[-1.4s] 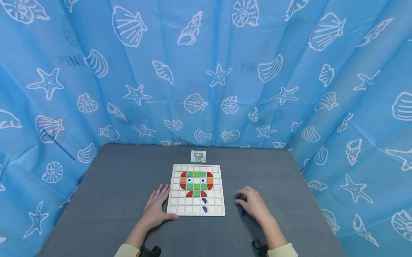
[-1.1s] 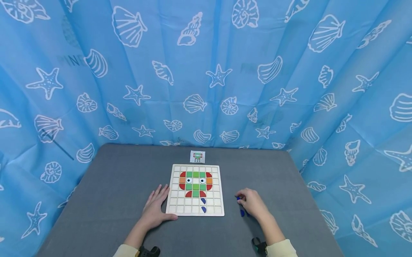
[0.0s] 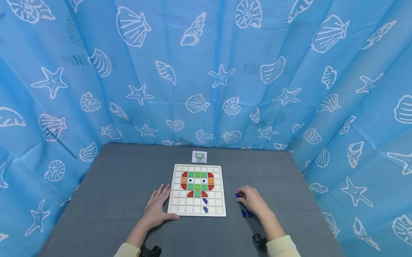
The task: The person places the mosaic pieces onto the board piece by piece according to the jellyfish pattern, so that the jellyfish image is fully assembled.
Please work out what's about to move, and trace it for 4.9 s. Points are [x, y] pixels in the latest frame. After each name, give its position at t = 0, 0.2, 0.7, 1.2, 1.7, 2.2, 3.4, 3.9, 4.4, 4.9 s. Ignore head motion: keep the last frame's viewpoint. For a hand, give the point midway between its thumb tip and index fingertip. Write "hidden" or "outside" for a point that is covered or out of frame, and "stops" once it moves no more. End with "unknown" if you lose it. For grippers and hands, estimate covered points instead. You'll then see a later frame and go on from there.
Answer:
blue half-circle mosaic piece: [238, 196] [234, 194] [219, 191] [205, 195] [199, 198] [197, 199] stops
right hand: [240, 197] [237, 195] [221, 194] [207, 196] [200, 200] [199, 202] [237, 199] [251, 207] [249, 204] [249, 203]

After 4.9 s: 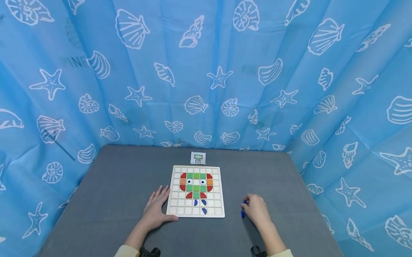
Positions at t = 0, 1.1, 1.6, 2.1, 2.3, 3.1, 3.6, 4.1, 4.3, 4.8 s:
blue half-circle mosaic piece: [245, 202] [201, 205] [196, 209] stops
right hand: [248, 203] [203, 207] [198, 212] [201, 209] [208, 208] [249, 214] [252, 214] [251, 212] [252, 214] [249, 208]

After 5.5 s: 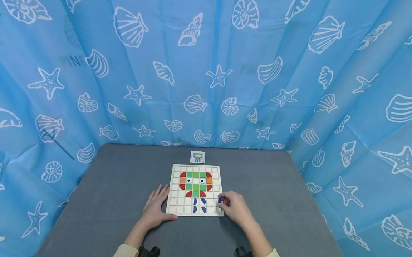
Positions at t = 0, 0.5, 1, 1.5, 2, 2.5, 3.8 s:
blue half-circle mosaic piece: [220, 201] [198, 201] [191, 200] stops
blue half-circle mosaic piece: [242, 213] [242, 213] [242, 213] [242, 213] [242, 213] [242, 213] [223, 199]
right hand: [222, 201] [201, 203] [192, 203] [194, 201] [222, 202] [244, 212] [223, 201]

